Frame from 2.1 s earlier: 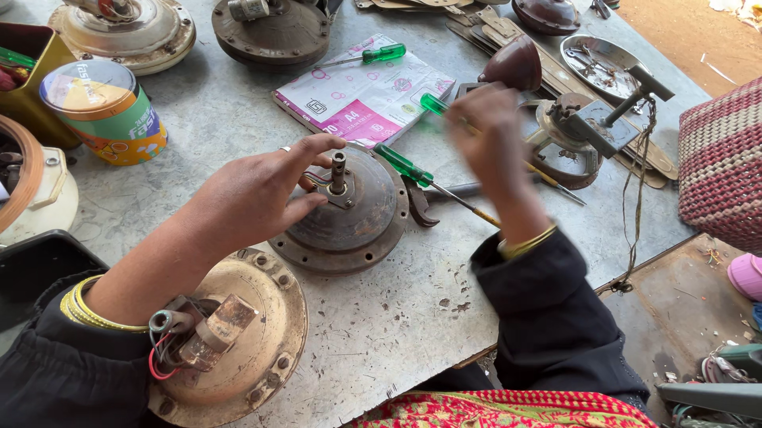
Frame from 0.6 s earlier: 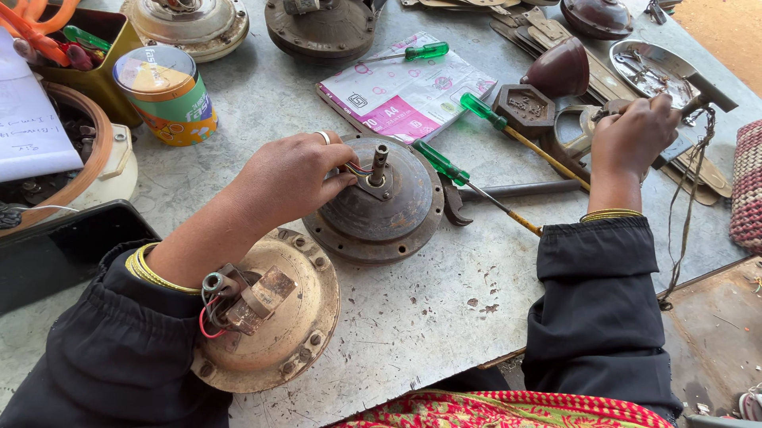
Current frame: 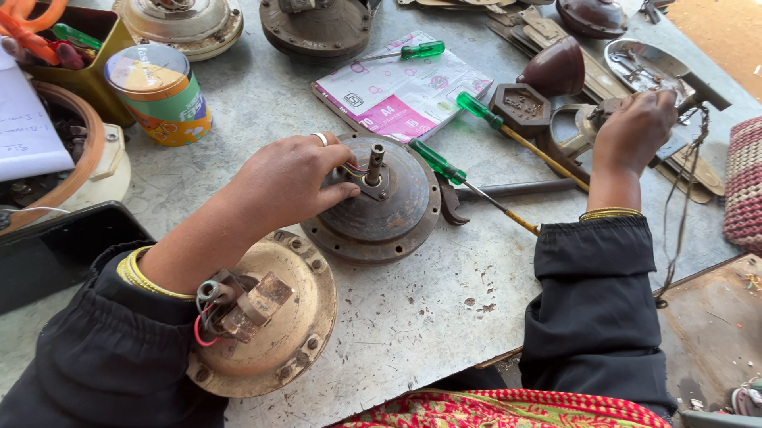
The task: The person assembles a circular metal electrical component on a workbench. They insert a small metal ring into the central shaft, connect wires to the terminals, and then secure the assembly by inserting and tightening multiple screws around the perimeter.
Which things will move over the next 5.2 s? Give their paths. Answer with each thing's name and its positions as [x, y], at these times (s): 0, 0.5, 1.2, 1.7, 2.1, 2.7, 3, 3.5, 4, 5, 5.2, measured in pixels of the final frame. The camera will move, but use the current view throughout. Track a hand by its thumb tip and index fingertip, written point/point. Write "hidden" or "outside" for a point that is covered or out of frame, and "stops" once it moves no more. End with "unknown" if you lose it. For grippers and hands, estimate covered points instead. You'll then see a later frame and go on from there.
small dark screw: hidden hidden [391, 235] [383, 245] [385, 247] [387, 250] [388, 249] [429, 188] stops
left hand: [355, 193]/[349, 169] [354, 192]/[349, 167] [347, 193]/[339, 168] [347, 205]/[337, 167] [347, 205]/[337, 167] [348, 204]/[339, 167] [347, 204]/[337, 171] [348, 233]/[340, 164] stops
right hand: [629, 101]/[629, 107] [619, 113]/[622, 112] [411, 248]/[395, 237] [402, 258]/[384, 245] [399, 260]/[386, 248] [391, 262]/[399, 249] [393, 258]/[397, 246] [442, 197]/[434, 184] [438, 182]/[435, 170] [425, 185]/[434, 178] [430, 184]/[430, 170]

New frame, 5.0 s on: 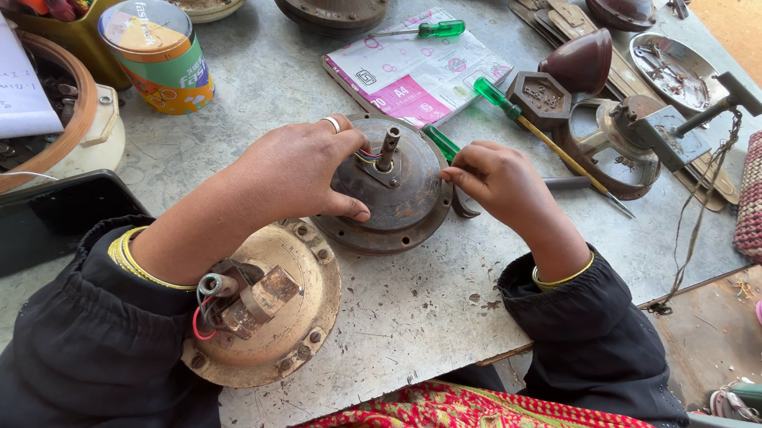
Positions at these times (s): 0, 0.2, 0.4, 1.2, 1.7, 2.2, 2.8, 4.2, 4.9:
right hand: [443, 177]/[453, 170] [450, 176]/[451, 161] [450, 170]/[461, 161] [446, 156]/[458, 152] [607, 104]/[606, 107] [617, 105]/[614, 106] [614, 110]/[614, 110] [414, 254]/[402, 240] [408, 258]/[401, 244]

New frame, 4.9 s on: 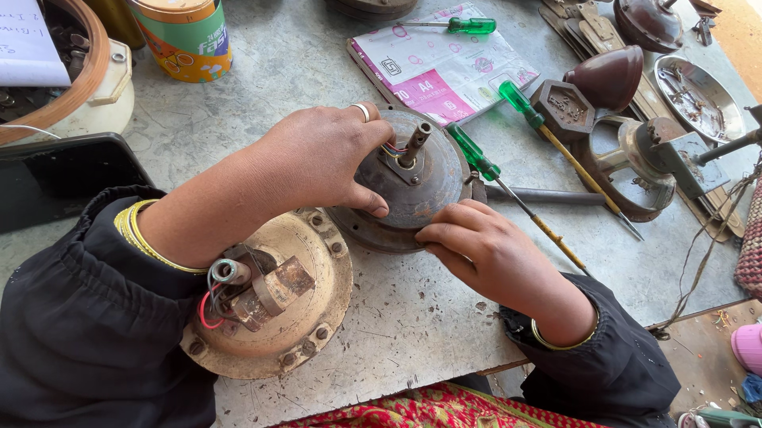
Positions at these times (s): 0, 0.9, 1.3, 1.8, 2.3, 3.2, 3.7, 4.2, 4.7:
small metal screw: [419, 241] [421, 242] [421, 242] [446, 207] [468, 177] [478, 175] [467, 189] [462, 211] [463, 210]
left hand: [379, 218]/[377, 139] [378, 219]/[377, 139] [387, 135]/[370, 115] [371, 106]/[325, 134] [367, 102]/[331, 124] [337, 128]/[319, 136] [322, 131]/[322, 139] [333, 170]/[336, 111] [332, 171]/[337, 112]
right hand: [429, 255]/[423, 239] [428, 255]/[418, 240] [436, 251]/[421, 235] [446, 245]/[442, 223] [471, 183]/[468, 171] [488, 173]/[482, 161] [475, 193]/[468, 184] [472, 216]/[464, 203] [469, 211]/[468, 201]

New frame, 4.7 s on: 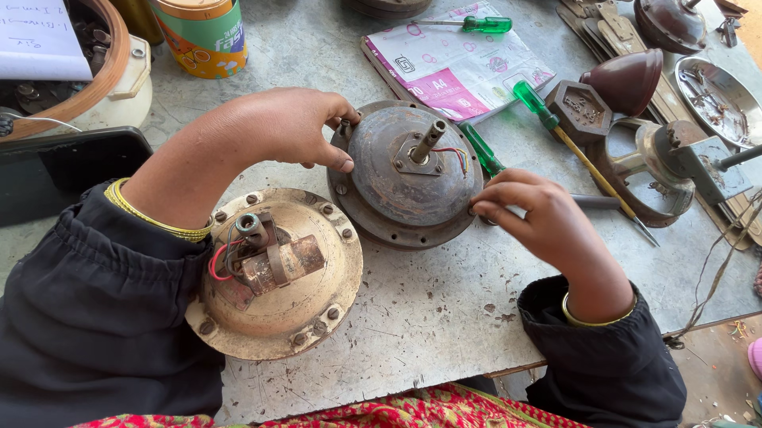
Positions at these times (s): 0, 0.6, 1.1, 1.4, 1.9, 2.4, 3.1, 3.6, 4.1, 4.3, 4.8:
small dark screw: [343, 127] [343, 127] [343, 127] [343, 127] [343, 127] [338, 137] [332, 138] [332, 140] [332, 142] [346, 142] [350, 138]
small metal screw: [473, 210] [472, 210] [472, 210] [481, 212] [431, 239] [434, 237] hidden hidden hidden hidden hidden
left hand: [345, 170]/[351, 113] [347, 171]/[351, 115] [347, 172]/[349, 118] [345, 175]/[345, 124] [339, 180]/[345, 127] [339, 142]/[343, 123] [330, 140]/[342, 125] [340, 145]/[333, 129] [328, 142]/[341, 133] [339, 151]/[340, 125] [355, 120]/[328, 118]
right hand: [479, 211]/[478, 201] [476, 218]/[477, 206] [473, 215]/[475, 203] [482, 211]/[482, 202] [442, 252]/[434, 236] [440, 248]/[436, 234] [434, 252]/[429, 236] [441, 261]/[430, 241] [441, 259]/[432, 240] unknown

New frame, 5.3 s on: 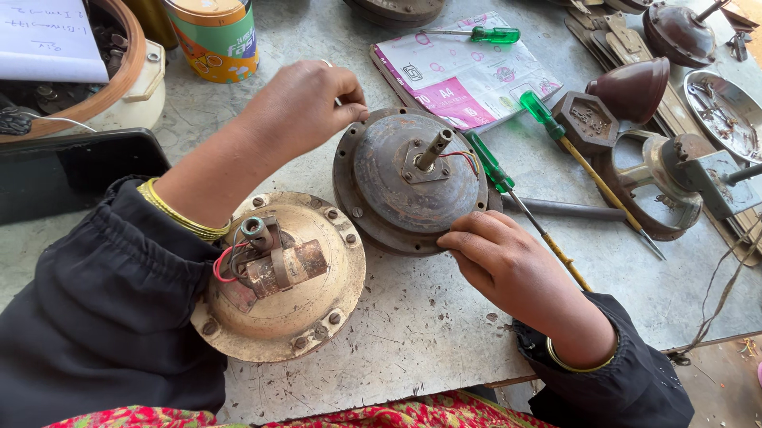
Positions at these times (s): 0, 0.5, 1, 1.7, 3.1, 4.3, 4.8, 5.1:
small dark screw: [363, 120] [362, 122] [363, 119] [388, 209] hidden hidden hidden hidden
left hand: [362, 112]/[354, 105] [363, 115]/[355, 111] [364, 111]/[357, 104] [395, 202]/[388, 191] [378, 245]/[379, 240] [399, 249]/[385, 233] [397, 250]/[377, 238] [396, 251]/[377, 240]
right hand: [452, 263]/[442, 244] [469, 247]/[456, 234] [466, 252]/[449, 236] [457, 246]/[458, 234] [454, 245]/[467, 233] [658, 128]/[661, 130] [670, 135]/[671, 141] [607, 121]/[608, 119]

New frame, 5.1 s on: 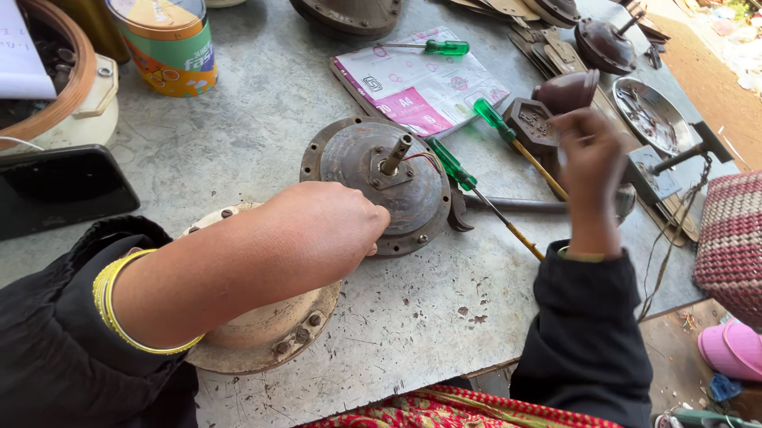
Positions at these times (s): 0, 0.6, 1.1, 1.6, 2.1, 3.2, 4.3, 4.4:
small dark screw: [550, 121] [392, 243] [391, 245] [396, 244] [393, 244] [437, 173] [431, 224] [429, 224]
left hand: [368, 258]/[349, 248] [350, 253]/[354, 253] [354, 253]/[356, 249] [354, 252]/[355, 250] [358, 253]/[353, 249] [372, 249]/[344, 227] [367, 250]/[335, 230] [367, 250]/[335, 229]
right hand: [557, 124]/[557, 122] [405, 260]/[394, 242] [392, 258]/[398, 239] [397, 255]/[406, 241] [392, 259]/[405, 241] [449, 178]/[450, 169] [443, 231]/[436, 220] [437, 234]/[435, 222]

